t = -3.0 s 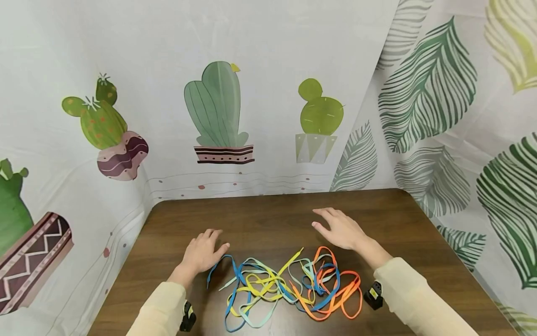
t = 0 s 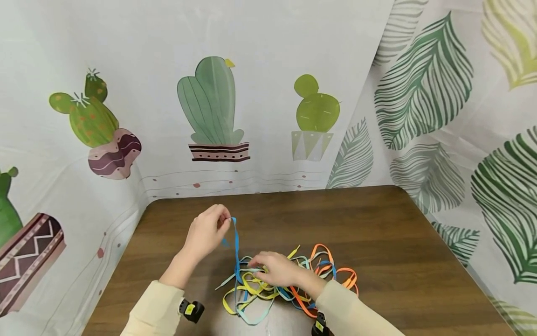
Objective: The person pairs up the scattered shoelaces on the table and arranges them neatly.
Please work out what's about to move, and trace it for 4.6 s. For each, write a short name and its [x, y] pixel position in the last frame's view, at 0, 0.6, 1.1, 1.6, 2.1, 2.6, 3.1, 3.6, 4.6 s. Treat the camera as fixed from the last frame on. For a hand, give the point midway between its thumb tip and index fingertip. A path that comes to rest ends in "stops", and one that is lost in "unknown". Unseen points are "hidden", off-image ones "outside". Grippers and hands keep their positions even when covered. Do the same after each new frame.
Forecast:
blue shoelace: [238, 273] [236, 275] [230, 273] [227, 270] [220, 264] [229, 252] [237, 227] [247, 231] [263, 211]
left hand: [229, 220] [216, 206] [200, 201] [188, 195] [184, 201] unknown
right hand: [253, 272] [250, 266] [252, 266] [256, 258] [266, 241] [280, 225] [306, 207] [322, 204] [347, 199]

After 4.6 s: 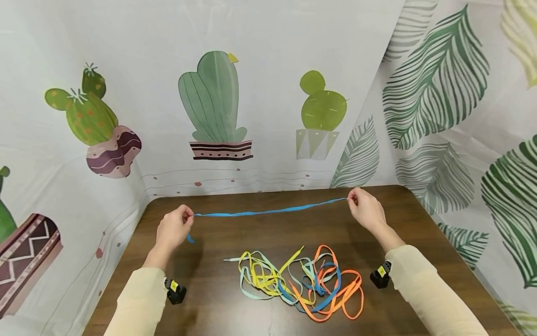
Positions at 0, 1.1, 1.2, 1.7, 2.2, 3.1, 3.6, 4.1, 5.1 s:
blue shoelace: [267, 212] [277, 210] [278, 208] [280, 215] stops
left hand: [193, 217] [196, 217] [197, 217] [204, 219] [208, 213] [211, 218] [212, 221] [209, 223] [212, 219]
right hand: [353, 200] [370, 200] [370, 201] [369, 205] [365, 203] [362, 209] stops

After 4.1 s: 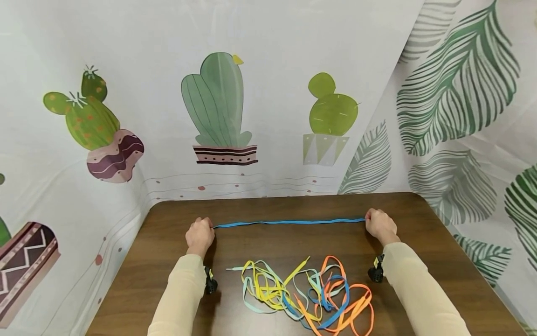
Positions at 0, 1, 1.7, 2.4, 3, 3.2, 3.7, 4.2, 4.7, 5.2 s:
blue shoelace: [336, 315] [336, 315] [336, 315] [336, 315] [339, 312] [343, 301] [338, 281] [333, 264] [330, 253] [331, 247]
left hand: [212, 229] [215, 225] [225, 228] [241, 243] [253, 246] [258, 249] [274, 255] [295, 262] [316, 262] [326, 266]
right hand: [371, 222] [371, 218] [349, 240] [340, 277] [339, 278] [338, 273] [333, 254] [331, 241] [327, 233] [329, 229]

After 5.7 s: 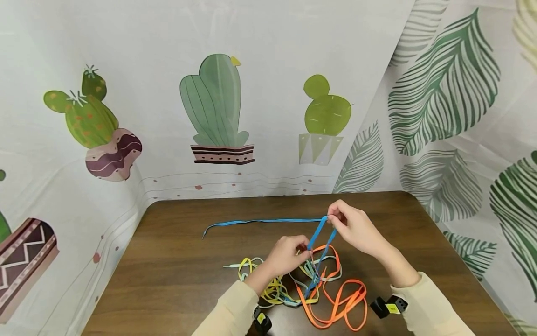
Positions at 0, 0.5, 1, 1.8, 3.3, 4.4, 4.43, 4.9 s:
blue shoelace: [331, 234] [328, 219] [321, 207] [286, 227] [271, 245] [265, 244] [265, 244] [272, 243]
left hand: [314, 253] [291, 246] [273, 230] [239, 231] [224, 251] [206, 270] [206, 269] [203, 259]
right hand: [332, 218] [339, 216] [339, 204] [303, 226] [319, 273] [326, 264] [327, 262] [344, 245]

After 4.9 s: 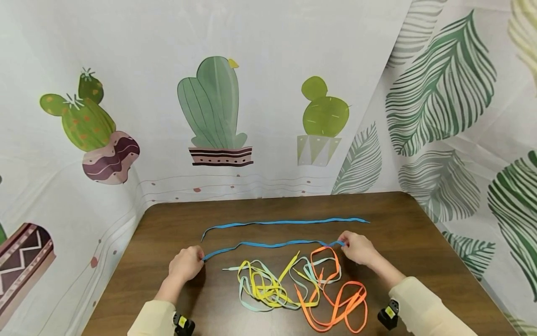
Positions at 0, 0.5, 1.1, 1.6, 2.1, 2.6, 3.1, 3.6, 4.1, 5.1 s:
blue shoelace: [271, 245] [280, 246] [286, 235] [288, 232] [287, 230] stops
left hand: [202, 262] [200, 252] [206, 241] [207, 237] [205, 235] [203, 233] stops
right hand: [344, 246] [360, 231] [373, 224] [377, 224] [377, 225] [376, 225] [376, 226] [376, 226] [376, 227] [377, 221]

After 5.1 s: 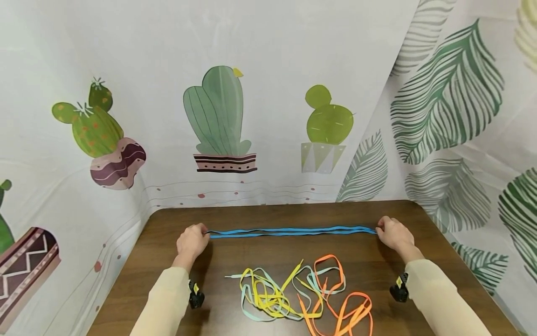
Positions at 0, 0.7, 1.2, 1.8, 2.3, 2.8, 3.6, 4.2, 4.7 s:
yellow shoelace: [266, 298] [266, 298] [266, 298] [266, 298] [264, 290] [264, 265] [274, 220] [262, 222] [258, 222]
left hand: [208, 234] [228, 246] [244, 264] [246, 274] [248, 264] [259, 251] [270, 218] [244, 211] [232, 219]
right hand: [383, 229] [358, 232] [343, 240] [329, 247] [320, 250] [309, 255] [280, 268] [303, 255] [324, 241]

